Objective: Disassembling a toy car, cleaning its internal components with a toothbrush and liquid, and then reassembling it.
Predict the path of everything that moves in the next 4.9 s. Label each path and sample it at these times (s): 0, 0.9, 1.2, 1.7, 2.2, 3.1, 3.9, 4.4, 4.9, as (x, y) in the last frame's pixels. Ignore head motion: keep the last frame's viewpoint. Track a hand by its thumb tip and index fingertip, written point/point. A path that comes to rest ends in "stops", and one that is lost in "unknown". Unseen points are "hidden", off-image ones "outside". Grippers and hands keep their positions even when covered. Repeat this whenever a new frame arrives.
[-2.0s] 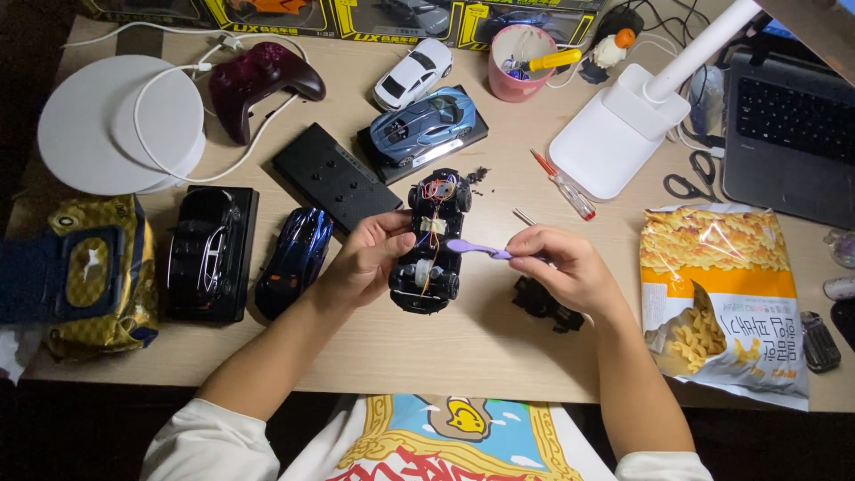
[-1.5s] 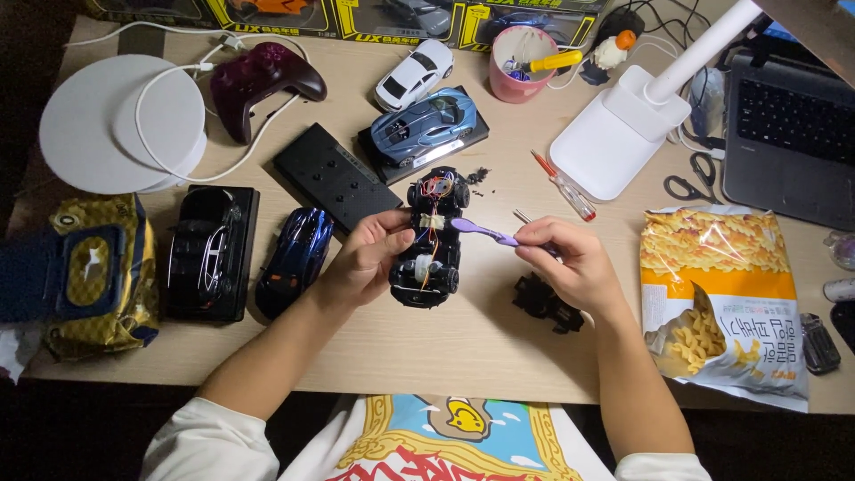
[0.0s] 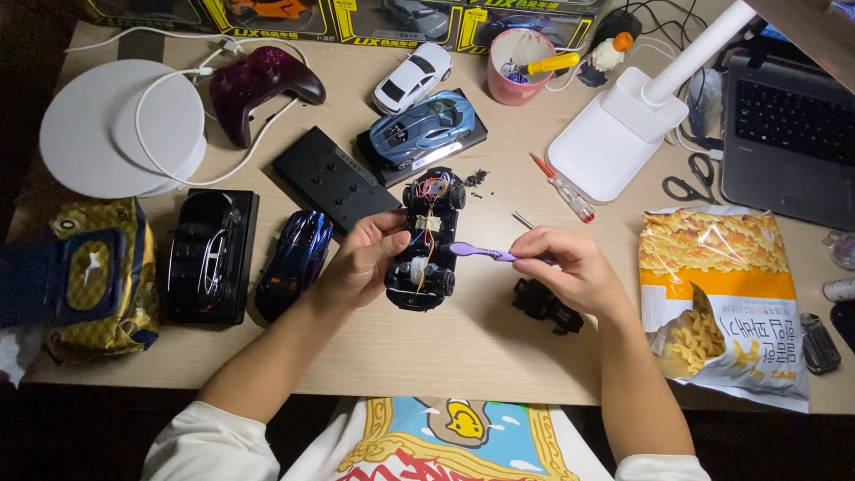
purple toothbrush: (516, 258) (532, 230) (516, 239) (520, 234) (516, 249) (522, 247) (529, 231) stops
left hand: (416, 232)/(430, 217) (431, 235)/(434, 214) (434, 240)/(435, 216) (431, 247)/(437, 220) (424, 231)/(429, 208) (424, 231)/(432, 211) (427, 232)/(437, 213) (425, 229)/(435, 210) (409, 239)/(431, 203)
right hand: (512, 260)/(508, 255) (538, 238)/(537, 228) (530, 245)/(528, 235) (536, 243)/(533, 238) (530, 257)/(527, 255) (535, 253)/(534, 249) (545, 241)/(544, 237) stops

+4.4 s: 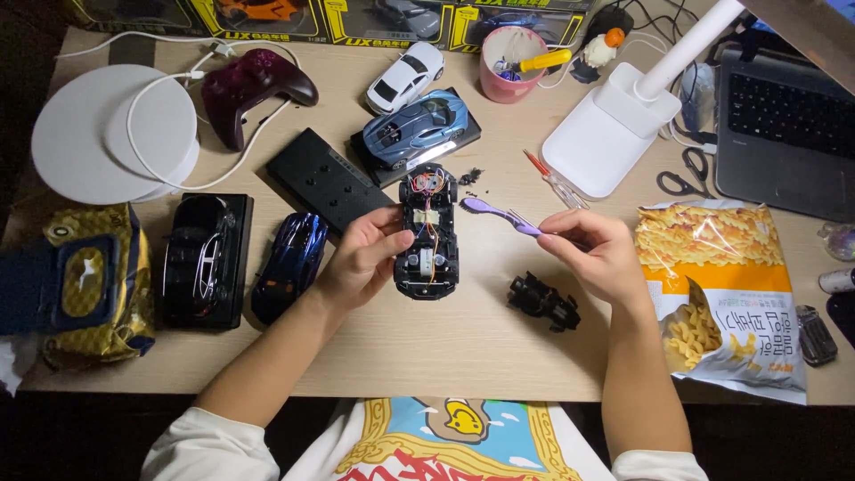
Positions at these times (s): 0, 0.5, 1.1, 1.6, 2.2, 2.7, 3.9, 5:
black toy car chassis with wires: (426, 231) (423, 239) (413, 231) (417, 233) (412, 230) (422, 236) (406, 225) (403, 217)
purple toothbrush: (528, 230) (526, 230) (514, 254) (470, 290) (482, 292) (472, 291) (494, 292) (525, 283)
left hand: (419, 230)/(429, 210) (403, 240)/(425, 204) (407, 252)/(410, 189) (416, 265)/(408, 205) (409, 259)/(404, 202) (424, 267)/(421, 210) (404, 251)/(398, 196) (389, 234)/(396, 180)
right hand: (541, 238)/(541, 232) (539, 239)/(541, 233) (538, 289)/(533, 265) (495, 321)/(487, 302) (508, 322)/(499, 299) (499, 324)/(491, 301) (521, 325)/(514, 303) (546, 315)/(548, 298)

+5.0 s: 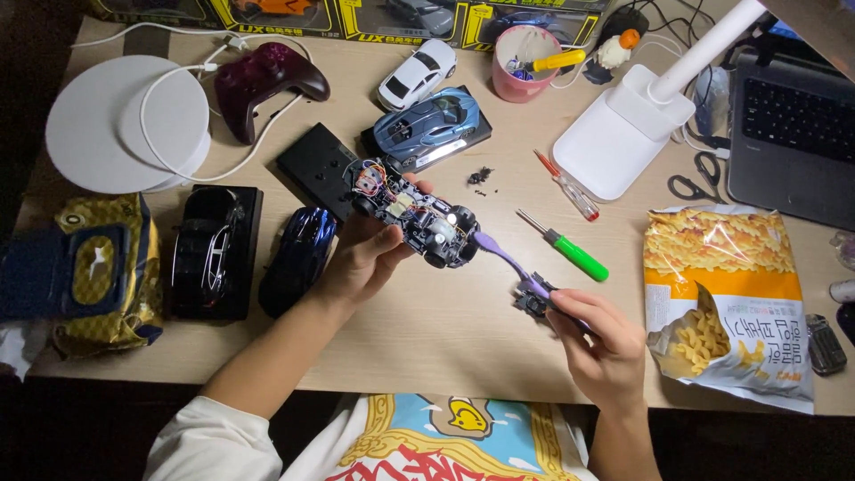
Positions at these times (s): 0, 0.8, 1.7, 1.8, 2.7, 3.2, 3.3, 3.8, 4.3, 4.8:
black toy car chassis with wires: (412, 214) (412, 213) (414, 217) (415, 218) (425, 229) (426, 230) (425, 229) (423, 226) (421, 227) (427, 233)
purple toothbrush: (532, 283) (536, 277) (538, 286) (528, 300) (503, 300) (501, 297) (504, 299) (505, 297) (508, 300) (527, 294)
left hand: (398, 230)/(406, 177) (393, 224)/(407, 176) (402, 238)/(410, 181) (405, 240)/(411, 183) (420, 254)/(425, 197) (422, 255)/(425, 199) (421, 252)/(423, 197) (414, 250)/(421, 196) (414, 250)/(419, 195) (413, 253)/(427, 199)
right hand: (553, 317)/(555, 299) (556, 310)/(556, 291) (557, 318)/(559, 301) (546, 328)/(549, 311) (528, 329)/(522, 311) (529, 327)/(522, 308) (531, 328)/(525, 310) (532, 327)/(525, 310) (531, 329)/(527, 311) (545, 326)/(547, 305)

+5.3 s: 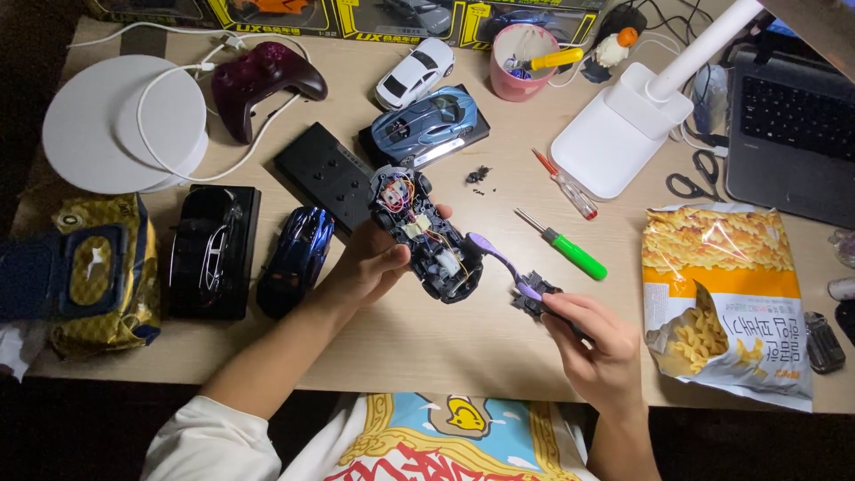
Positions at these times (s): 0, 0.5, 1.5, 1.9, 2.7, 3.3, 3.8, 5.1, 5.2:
black toy car chassis with wires: (425, 234) (436, 247) (442, 238) (441, 236) (439, 235) (454, 250) (441, 244) (432, 247) (432, 250)
purple toothbrush: (526, 289) (519, 285) (535, 269) (547, 264) (541, 265) (541, 265) (523, 275) (510, 291) (510, 291)
left hand: (407, 251)/(424, 193) (417, 264)/(446, 214) (424, 228)/(448, 215) (424, 226)/(444, 214) (417, 231)/(435, 225) (442, 241)/(453, 245) (427, 228)/(438, 235) (418, 228)/(432, 240) (420, 232)/(431, 246)
right hand: (547, 320)/(547, 301) (540, 317)/(541, 298) (549, 290)/(545, 274) (560, 289)/(557, 275) (554, 290)/(552, 276) (555, 291)/(553, 276) (540, 303)/(538, 291) (522, 308)/(523, 299) (525, 307)/(524, 300)

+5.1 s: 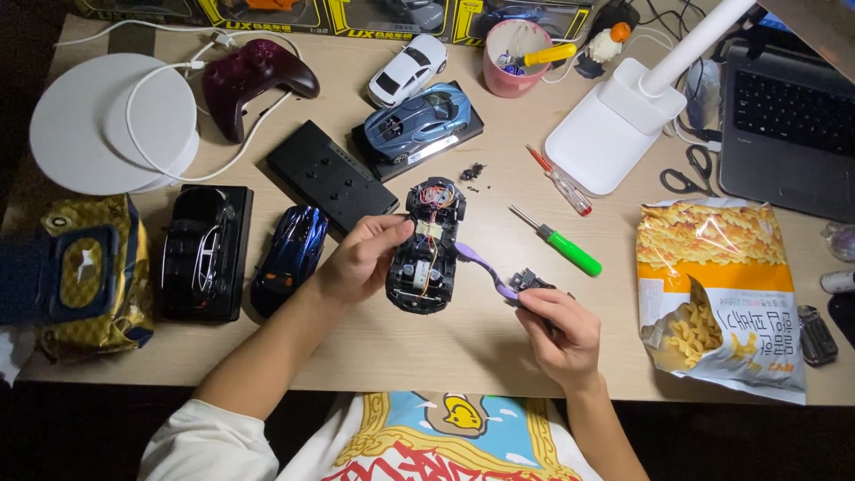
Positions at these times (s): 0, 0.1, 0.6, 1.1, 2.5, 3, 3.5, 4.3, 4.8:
black toy car chassis with wires: (426, 246) (427, 249) (425, 251) (428, 258) (423, 255) (424, 264) (429, 266) (428, 261) (430, 257)
left hand: (412, 227)/(426, 239) (414, 230)/(426, 245) (413, 231)/(423, 251) (418, 239)/(420, 262) (411, 236)/(423, 255) (410, 246)/(419, 264) (412, 248)/(423, 263) (416, 240)/(425, 260) (417, 236)/(423, 259)

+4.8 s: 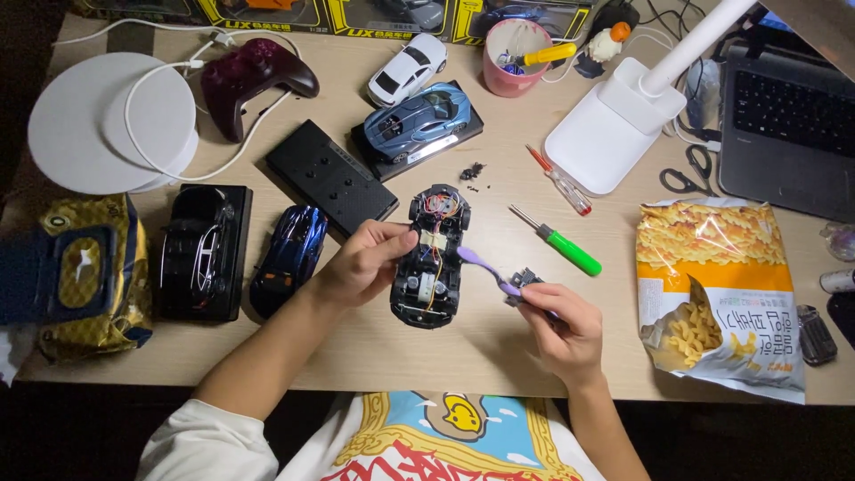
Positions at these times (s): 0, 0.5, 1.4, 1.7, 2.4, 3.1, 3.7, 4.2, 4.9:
black toy car chassis with wires: (430, 257) (431, 269) (424, 264) (431, 238) (440, 259) stops
purple toothbrush: (508, 287) (511, 288) (505, 300) (528, 273) (552, 254) (549, 260) (549, 262) (541, 262) (513, 200)
dark blue toy car body shell: (289, 261) (289, 261) (289, 261) (289, 261) (289, 261) (289, 261) (292, 261) (349, 218) (431, 145)
left hand: (417, 235)/(423, 258) (420, 246)/(425, 265) (415, 243)/(416, 265) (412, 223)/(427, 235) (434, 251)/(441, 245) (427, 260)/(417, 256) (318, 280)/(268, 239) (342, 216)/(363, 198) (450, 141)/(454, 129)
right hand: (522, 300)/(521, 293) (524, 303)/(522, 296) (518, 311)/(516, 306) (541, 294)/(541, 283) (560, 285)/(565, 268) (561, 289)/(563, 273) (563, 292)/(563, 276) (557, 294)/(562, 275) (532, 232)/(523, 209)

